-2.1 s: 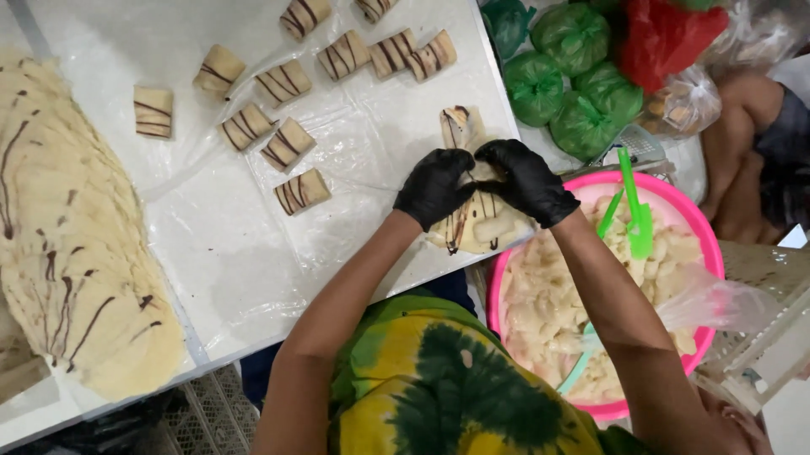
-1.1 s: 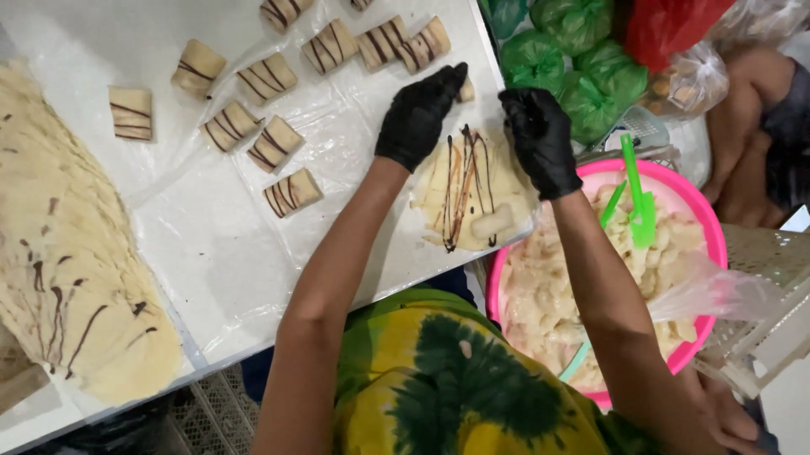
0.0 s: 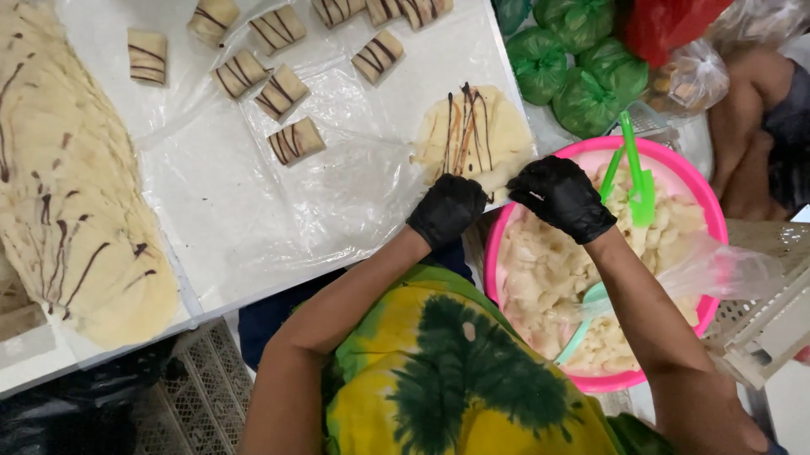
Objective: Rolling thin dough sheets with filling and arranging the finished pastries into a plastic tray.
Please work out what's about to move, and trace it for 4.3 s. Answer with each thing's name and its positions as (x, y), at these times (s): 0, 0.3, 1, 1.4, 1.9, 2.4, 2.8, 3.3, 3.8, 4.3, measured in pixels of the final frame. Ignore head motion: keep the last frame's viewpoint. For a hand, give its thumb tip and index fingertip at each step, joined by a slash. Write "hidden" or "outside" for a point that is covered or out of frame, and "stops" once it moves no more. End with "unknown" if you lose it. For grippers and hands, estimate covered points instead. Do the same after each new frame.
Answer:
striped dough sheet rolled into a pastry: (472, 142) (473, 135) (473, 118) (472, 126) (484, 106) (480, 96) (474, 100) (466, 84) (455, 56) (351, 3)
left hand: (484, 196)/(480, 178) (471, 172)/(466, 166) (487, 189)/(467, 143) (445, 174)/(437, 181) (489, 180)/(486, 163) (497, 153)/(493, 140) (493, 169)/(491, 145) (474, 130)/(468, 88) (453, 81)/(453, 38) (413, 47)/(411, 45)
right hand: (505, 197)/(516, 176) (503, 167)/(506, 154) (496, 168)/(493, 136) (521, 150)/(524, 130) (501, 151)/(508, 144) (491, 63)/(490, 73) (490, 76)/(487, 77) (479, 125)/(478, 110) (472, 80)/(485, 46) (406, 176)/(406, 158)

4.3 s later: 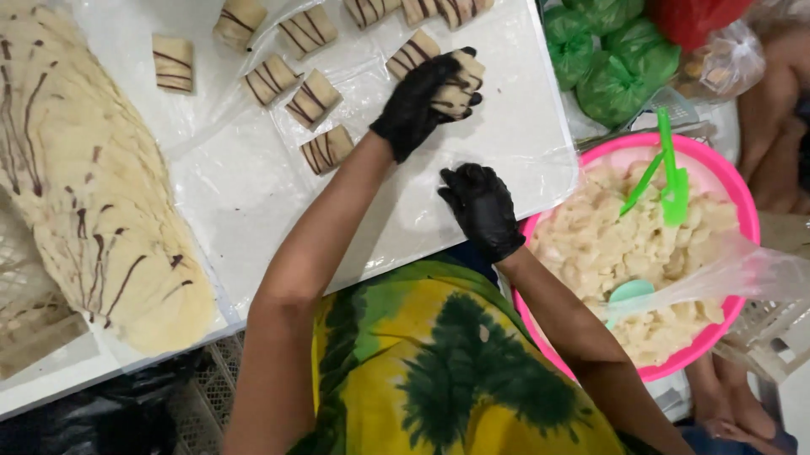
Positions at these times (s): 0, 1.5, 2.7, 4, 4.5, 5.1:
striped dough sheet rolled into a pastry: (458, 86) (384, 75) outside outside outside outside
striped rolled pastry: (270, 80) (295, 77) outside outside outside outside
left hand: (463, 66)/(460, 63) (295, 106)/(299, 61) outside outside outside outside
right hand: (443, 188)/(443, 170) (380, 67)/(378, 53) outside outside outside outside

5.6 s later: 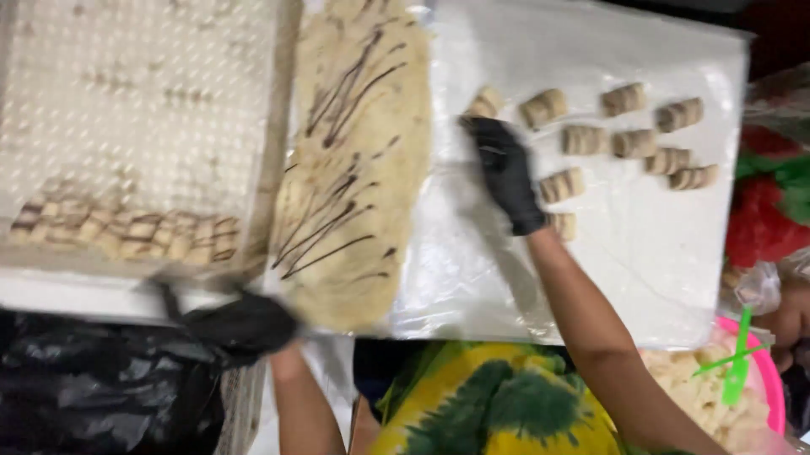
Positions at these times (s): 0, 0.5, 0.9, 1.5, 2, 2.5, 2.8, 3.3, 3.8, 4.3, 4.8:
striped rolled pastry: (483, 105) (484, 96) (565, 107) (545, 115) (526, 122) (414, 158) (377, 173) (55, 187) (32, 230) (7, 226) hidden
striped rolled pastry: (544, 109) (544, 109) (564, 83) (548, 108) (514, 110) (419, 150) (384, 164) (69, 171) (42, 225) (12, 224) hidden
striped rolled pastry: (583, 140) (579, 134) (624, 155) (614, 195) (584, 127) (453, 150) (382, 177) (47, 208) (33, 235) (18, 230) hidden
left hand: (256, 247)/(216, 251) (491, 106)/(490, 71) (585, 82)/(586, 56) (561, 119)/(564, 83) (540, 106)/(527, 82) (439, 158)/(399, 126) (373, 186)/(345, 154) (60, 296)/(22, 283) (177, 300)/(142, 293) (214, 280)/(172, 280) (447, 234)/(427, 205)
right hand: (476, 143)/(476, 114) (580, 131)/(594, 132) (637, 145)/(627, 141) (618, 195)/(616, 176) (572, 130)/(594, 102) (450, 155)/(460, 121) (379, 181)/(383, 149) (26, 201)/(22, 174) (46, 225)/outside outside (638, 177)/(640, 166)

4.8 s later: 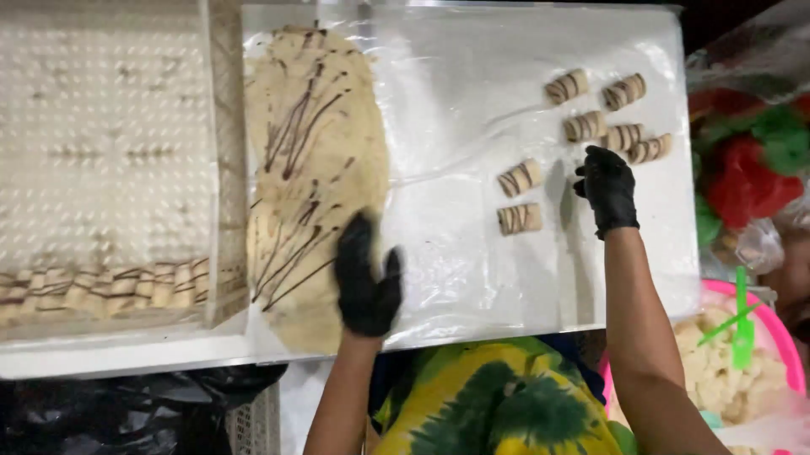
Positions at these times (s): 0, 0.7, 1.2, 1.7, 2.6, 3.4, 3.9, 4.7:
striped rolled pastry: (520, 178) (541, 196) (553, 166) (501, 184) (395, 221) (324, 243) (145, 211) hidden
striped rolled pastry: (519, 219) (519, 219) (519, 219) (546, 222) (404, 227) (312, 257) (136, 223) hidden
striped rolled pastry: (585, 126) (597, 150) (633, 230) (621, 240) (421, 215) (320, 251) (133, 225) hidden
left hand: (397, 244)/(368, 220) (579, 188)/(552, 198) (571, 179)/(579, 151) (566, 200)/(542, 189) (412, 228)/(384, 199) (319, 265)/(291, 242) (161, 279)/(157, 260) (194, 240)/(183, 228)
right hand: (586, 158)/(587, 147) (591, 141)/(597, 134) (639, 225)/(633, 219) (619, 234)/(612, 222) (423, 224)/(420, 193) (321, 265)/(323, 223) (165, 256)/(104, 209) (224, 244)/(203, 230)

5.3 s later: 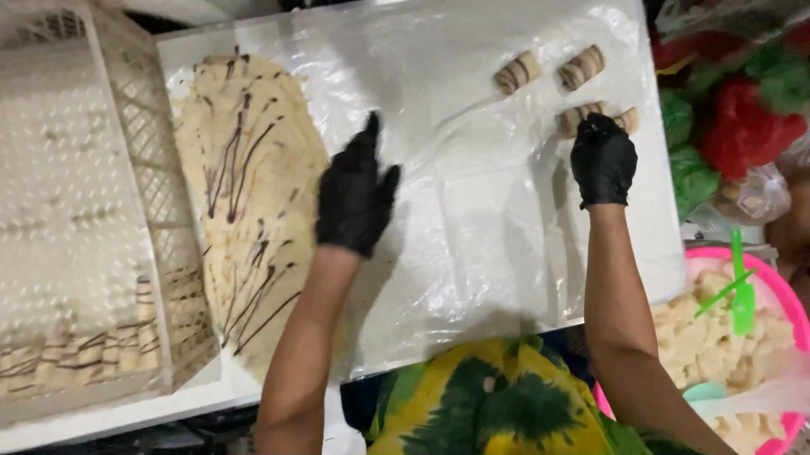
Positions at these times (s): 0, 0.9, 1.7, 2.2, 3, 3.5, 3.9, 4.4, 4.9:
striped rolled pastry: (516, 72) hidden (484, 156) (298, 211) (23, 291) (107, 322) hidden hidden hidden
striped rolled pastry: (580, 119) (636, 161) (536, 147) (330, 239) (41, 285) (119, 317) hidden hidden hidden
striped rolled pastry: (621, 121) (621, 121) (621, 121) (621, 121) (621, 121) (621, 121) (621, 121) (621, 121) (596, 119)
striped rolled pastry: (581, 68) hidden (502, 161) (315, 210) (35, 285) (112, 320) hidden hidden hidden
left hand: (393, 169)/(374, 114) (591, 68)/(600, 54) (514, 157)/(487, 112) (323, 264)/(292, 214) (158, 290)/(140, 270) (164, 309)/(159, 313) (113, 326)/(117, 323) (91, 323)/(66, 311) (369, 331)/(365, 294)
right hand: (586, 123)/(586, 115) (658, 146)/(641, 144) (528, 159)/(555, 122) (343, 238)/(331, 219) (67, 291)/(28, 284) (147, 315)/(95, 322) (134, 304)/(113, 295) (262, 200)/(241, 182) (589, 103)/(601, 96)

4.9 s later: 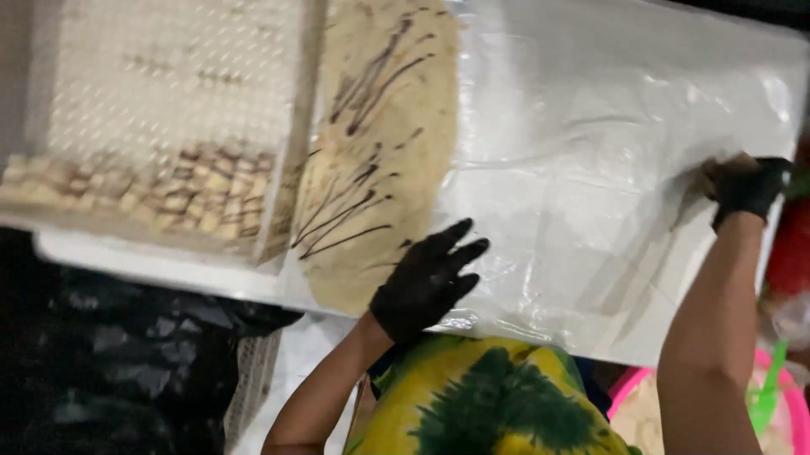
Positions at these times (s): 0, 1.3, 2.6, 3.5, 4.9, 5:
striped rolled pastry: (721, 174) (180, 181) (168, 151) stops
thin chocolate-drizzled dough sheet: (386, 73) (386, 73) (399, 54) (547, 326) (702, 310) (702, 310)
left hand: (470, 279)/(482, 244) (339, 328)/(344, 300) (393, 49)/(405, 6) (579, 285)/(571, 275) (367, 68)/(375, 30) (376, 45)/(380, 8)
right hand: (720, 157)/(738, 154) (182, 173)/(168, 178) (407, 52)/(412, 54) (607, 309)/(618, 286) (445, 72)/(442, 50) (428, 39)/(430, 22)

